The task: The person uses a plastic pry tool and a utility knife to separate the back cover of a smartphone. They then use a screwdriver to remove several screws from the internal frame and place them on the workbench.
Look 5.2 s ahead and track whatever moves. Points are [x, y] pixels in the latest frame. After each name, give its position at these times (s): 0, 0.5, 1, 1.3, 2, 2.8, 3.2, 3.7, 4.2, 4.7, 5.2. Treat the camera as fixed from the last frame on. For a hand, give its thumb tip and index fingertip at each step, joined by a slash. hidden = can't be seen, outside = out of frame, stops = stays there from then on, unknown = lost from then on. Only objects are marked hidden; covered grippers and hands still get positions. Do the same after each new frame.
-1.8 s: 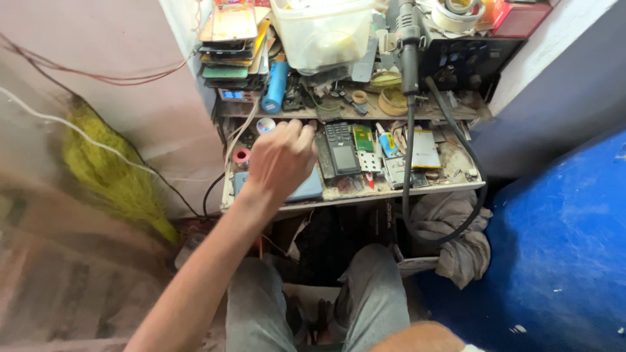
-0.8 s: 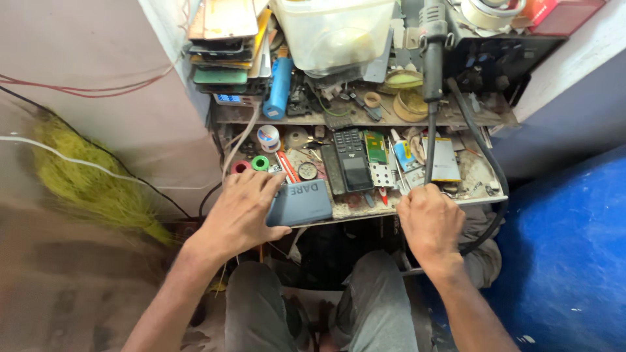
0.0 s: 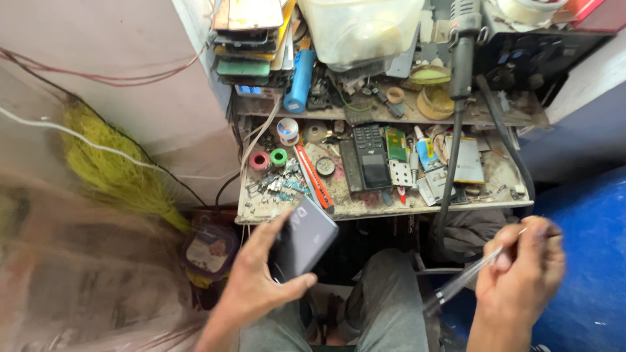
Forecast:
blue-grey smartphone: [298, 244] [308, 250] [323, 270] [319, 268] [319, 269] [317, 270] [300, 265] [267, 263] [275, 252] [283, 253] [290, 261]
thin silver metal tool: [471, 274] [464, 264] [454, 251] [431, 254] [431, 258] [403, 269] [362, 234] [332, 185] [326, 194] stops
orange utility knife: [314, 177] [314, 177] [314, 177] [314, 177] [314, 177] [314, 177] [314, 177] [314, 177] [309, 180] [344, 182] [356, 248]
left hand: [310, 278]/[286, 206] [320, 282]/[300, 210] [331, 293]/[314, 232] [333, 299]/[302, 231] [330, 296]/[301, 234] [321, 292]/[302, 240] [309, 291]/[275, 235] [284, 286]/[241, 233] [292, 276]/[246, 215] [302, 268]/[251, 207] [309, 267]/[261, 208]

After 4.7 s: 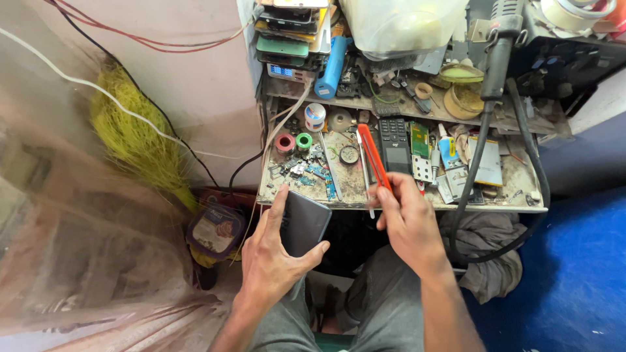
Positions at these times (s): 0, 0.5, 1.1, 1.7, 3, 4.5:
blue-grey smartphone: [301, 233] [307, 242] [311, 247] [313, 244] stops
orange utility knife: [376, 164] [378, 233] [375, 252] [393, 228] [365, 256] [400, 229]
left hand: [324, 248]/[279, 182] [330, 248]/[286, 185] [335, 237]/[299, 185] [337, 228]/[296, 184] [336, 225]/[287, 186] [338, 237]/[291, 183]
right hand: [380, 193]/[377, 182] [394, 247]/[381, 238] [385, 257]/[375, 233] [375, 218]/[372, 206] [339, 219]/[342, 202] [355, 210]/[351, 202]

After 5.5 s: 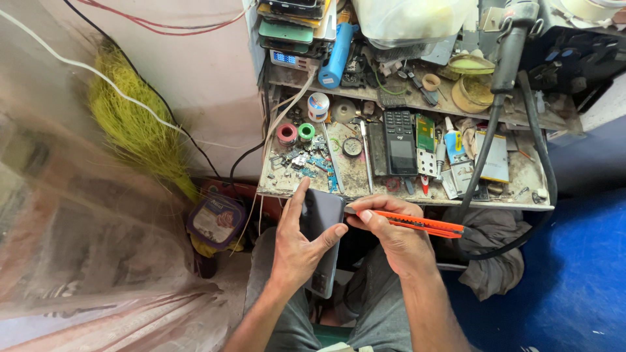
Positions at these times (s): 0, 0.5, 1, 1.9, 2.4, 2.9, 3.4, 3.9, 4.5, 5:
blue-grey smartphone: [322, 241] [326, 311] [330, 342] [331, 341] [332, 343] [332, 347] [333, 351] stops
orange utility knife: [409, 222] [398, 261] [394, 289] [400, 301] [401, 294] [401, 295] [400, 294] [400, 293] [406, 314] [407, 326]
left hand: [346, 230]/[303, 178] [344, 282]/[311, 254] [347, 308]/[328, 283] [351, 319]/[333, 283] [353, 324]/[337, 287] [352, 328]/[340, 293] [349, 337]/[343, 297] [345, 342]/[344, 301] [342, 343]/[341, 302] [338, 328]/[333, 298]
right hand: [366, 214]/[358, 207] [356, 263]/[360, 260] [356, 288]/[358, 286] [356, 296]/[360, 292] [357, 297]/[361, 294] [358, 299]/[360, 295] [361, 301]/[363, 297] [360, 302]/[362, 299] [359, 312]/[363, 311] [357, 324]/[363, 322]

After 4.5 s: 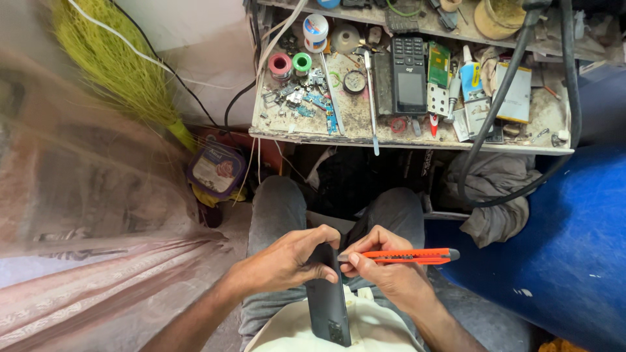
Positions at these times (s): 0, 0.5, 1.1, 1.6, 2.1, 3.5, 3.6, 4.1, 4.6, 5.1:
blue-grey smartphone: [327, 294] [326, 294] [322, 292] [306, 267] [302, 242] [321, 292] stops
orange utility knife: [403, 257] [403, 268] [394, 258] [371, 256] [366, 247] [364, 255] [367, 253] [383, 244] stops
dark plastic pry card: hidden hidden hidden hidden hidden [438, 236] [389, 233] [372, 227] stops
left hand: [336, 283]/[335, 245] [332, 270]/[328, 240] [340, 281]/[329, 238] [319, 270]/[317, 243] [312, 247]/[308, 219] [334, 270]/[324, 231] [334, 269]/[320, 224] [337, 272]/[319, 221] stops
right hand: [355, 254]/[359, 254] [352, 266]/[359, 264] [347, 273]/[350, 257] [474, 185]/[477, 164] outside [397, 274]/[406, 249] [375, 273]/[383, 251] [362, 264]/[369, 248] stops

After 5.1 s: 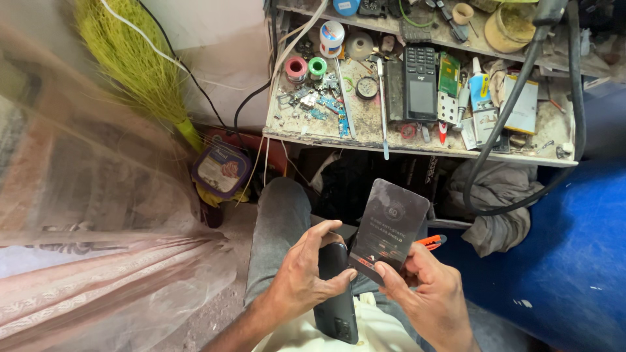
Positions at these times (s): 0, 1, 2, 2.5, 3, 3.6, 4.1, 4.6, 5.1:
orange utility knife: [403, 249] [400, 249] [421, 252] [484, 230] [481, 106] [456, 107] stops
dark plastic pry card: [389, 231] [377, 231] [374, 248] [365, 245] [367, 244] [366, 235] [397, 239] [396, 240] [394, 226]
left hand: [353, 275]/[335, 221] [348, 276]/[343, 242] [346, 268]/[345, 266] [341, 266]/[331, 266] [340, 266]/[336, 266] [336, 258]/[333, 257] [336, 251]/[339, 240] [341, 257]/[349, 238] [348, 267]/[350, 223]
right hand: [380, 268]/[385, 253] [370, 267]/[373, 255] [399, 259]/[384, 263] [467, 220]/[444, 228] [472, 107]/[468, 87] [431, 217]/[414, 169] [356, 266]/[359, 267] [354, 262]/[352, 268] [358, 254]/[359, 261]

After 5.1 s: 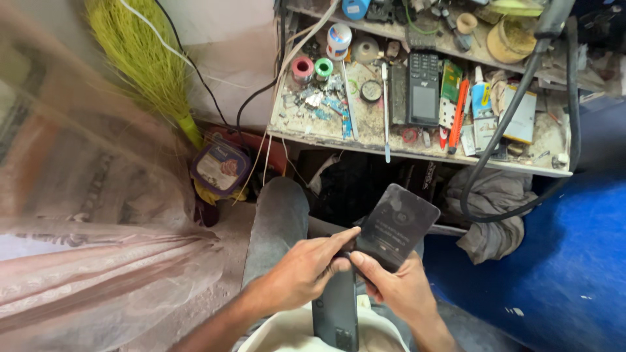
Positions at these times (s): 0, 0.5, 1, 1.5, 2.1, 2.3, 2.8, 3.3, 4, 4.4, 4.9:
blue-grey smartphone: [335, 301] [345, 267] [351, 258] [352, 259] [344, 261] [346, 267] [349, 270] [333, 258] [312, 238] [335, 272] [331, 271]
dark plastic pry card: [395, 230] [421, 225] [410, 213] [401, 209] [396, 218] [394, 220] [389, 216] [404, 213] [384, 238] stops
left hand: [349, 268]/[353, 224] [364, 290]/[330, 211] [357, 285]/[348, 203] [355, 286]/[351, 201] [353, 281]/[339, 219] [353, 292]/[343, 227] [352, 299]/[346, 232] [330, 282]/[339, 211] [298, 188]/[297, 179] [334, 217]/[337, 209] [324, 216]/[332, 214]
right hand: [359, 256]/[359, 262] [380, 247]/[381, 257] [378, 236]/[384, 243] [368, 231]/[371, 227] [368, 239]/[367, 243] [366, 242]/[364, 243] [365, 239]/[366, 241] [375, 239]/[376, 235] [360, 257]/[359, 255] [355, 257]/[352, 256] [356, 260]/[352, 263]

